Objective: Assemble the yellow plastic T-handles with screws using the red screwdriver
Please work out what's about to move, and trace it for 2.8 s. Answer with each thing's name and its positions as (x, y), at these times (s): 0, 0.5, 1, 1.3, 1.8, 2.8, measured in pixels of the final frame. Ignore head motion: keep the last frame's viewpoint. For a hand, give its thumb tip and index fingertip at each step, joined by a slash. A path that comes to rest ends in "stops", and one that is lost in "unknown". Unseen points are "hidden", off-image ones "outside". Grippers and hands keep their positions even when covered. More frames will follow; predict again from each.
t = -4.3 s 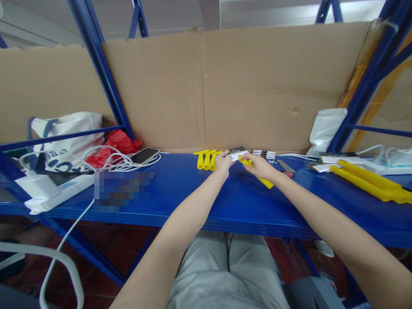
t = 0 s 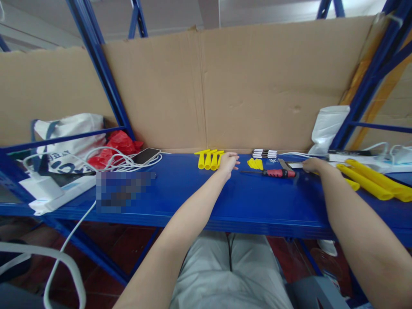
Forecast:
yellow plastic T-handle: (221, 159) (221, 159) (221, 159) (221, 159) (222, 156) (250, 148)
left hand: (237, 158)/(239, 153) (240, 159)/(241, 155) (242, 167)/(246, 165) (230, 166)/(228, 157) (226, 165)/(225, 160) (239, 150)/(241, 143)

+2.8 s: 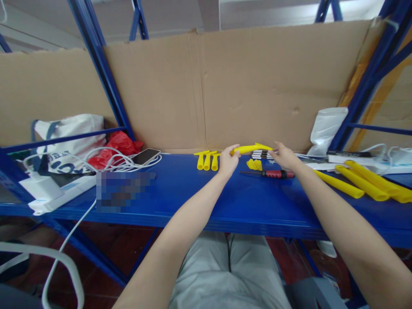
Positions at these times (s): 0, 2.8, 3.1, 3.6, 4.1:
yellow plastic T-handle: (248, 149) (226, 171) stops
flat metal scraper blade: (283, 165) (283, 165) (282, 165) (279, 159) (250, 159)
left hand: (238, 151)/(240, 144) (240, 168)/(236, 165) (240, 168)/(237, 165) (241, 168)/(237, 165) (244, 167)/(241, 163)
right hand: (269, 151)/(272, 142) (280, 169)/(286, 169) (281, 169)/(286, 170) (273, 156)/(277, 159) (248, 161)/(259, 162)

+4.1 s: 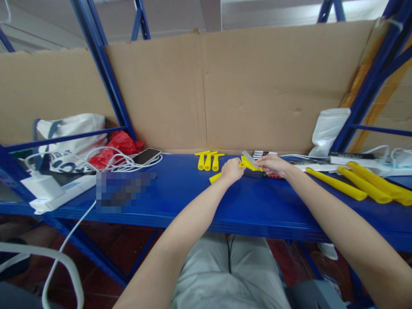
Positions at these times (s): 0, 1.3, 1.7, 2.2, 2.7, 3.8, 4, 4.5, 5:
red and black screwdriver: (276, 175) (276, 175) (276, 175) (276, 175) (276, 175) (259, 174) stops
flat metal scraper blade: (251, 160) (259, 162) (262, 163) (260, 162) (251, 158) (247, 157) stops
left hand: (245, 167)/(242, 164) (250, 168)/(255, 160) (252, 169)/(258, 161) (250, 168)/(257, 160) (246, 166)/(251, 158) (241, 163)/(246, 156) stops
right hand: (249, 162)/(260, 163) (253, 157)/(260, 160) (254, 156)/(258, 159) (252, 156)/(256, 159) (250, 162)/(255, 163) (252, 178)/(252, 177) (250, 172)/(251, 174) (260, 167)/(262, 169) (256, 168)/(266, 173)

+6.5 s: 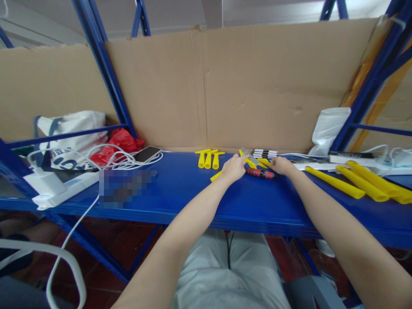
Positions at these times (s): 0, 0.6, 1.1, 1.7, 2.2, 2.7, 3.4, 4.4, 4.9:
small yellow plastic clamp plate: (265, 162) (268, 156) (267, 154) (257, 159) (257, 160) (255, 158) (253, 157) (254, 159) (255, 163)
left hand: (244, 163)/(248, 156) (244, 164)/(249, 157) (244, 165)/(248, 158) (248, 167)/(249, 160) (251, 168)/(252, 162) (249, 164)/(253, 159) (248, 163)/(253, 157) (248, 165)/(251, 160) (249, 168)/(252, 164)
right hand: (270, 166)/(271, 168) (273, 151)/(273, 153) (268, 151)/(267, 152) (252, 154)/(264, 159) (250, 157)/(262, 160) (253, 153)/(262, 156) (251, 157)/(258, 161) (274, 164)/(272, 162) (271, 168)/(272, 171)

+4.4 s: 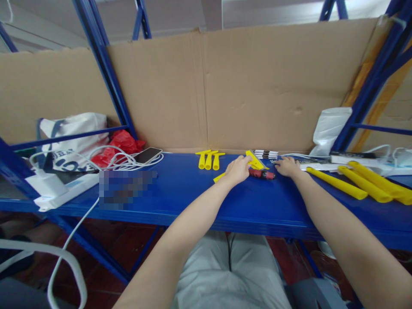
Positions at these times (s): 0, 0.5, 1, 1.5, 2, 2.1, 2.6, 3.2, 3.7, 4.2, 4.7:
left hand: (249, 166)/(252, 161) (249, 169)/(252, 165) (251, 169)/(254, 166) (253, 170)/(258, 166) (253, 169)/(257, 166) (253, 169)/(257, 166) (254, 168)/(258, 164) (251, 166)/(252, 155) (244, 167)/(249, 154) (244, 169)/(248, 159) (244, 171)/(248, 163)
right hand: (275, 164)/(273, 162) (272, 169)/(272, 172) (266, 158)/(265, 160) (257, 158)/(258, 160) (255, 157)/(257, 154) (255, 157)/(257, 154) (256, 156)/(259, 152) (251, 161)/(250, 158) (252, 157)/(251, 157) (283, 165)/(277, 162) (279, 164)/(276, 163)

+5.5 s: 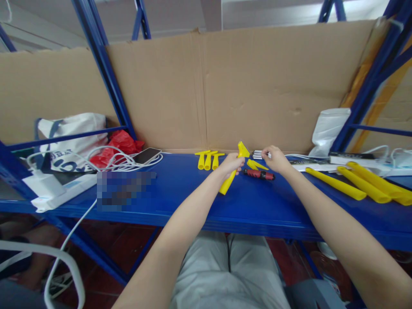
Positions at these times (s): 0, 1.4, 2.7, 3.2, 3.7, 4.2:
red and black screwdriver: (259, 174) (259, 174) (256, 174) (258, 157) (269, 144) (269, 143)
small yellow plastic clamp plate: (243, 149) (244, 153) (234, 153) (231, 155) stops
left hand: (244, 162)/(247, 160) (245, 163)/(245, 160) (237, 161)/(235, 159) (235, 161)/(234, 160) stops
right hand: (263, 154)/(260, 157) (251, 155)/(253, 150) (260, 180)/(266, 178) (260, 156)/(266, 158) (276, 134)/(280, 138) (277, 133)/(281, 137)

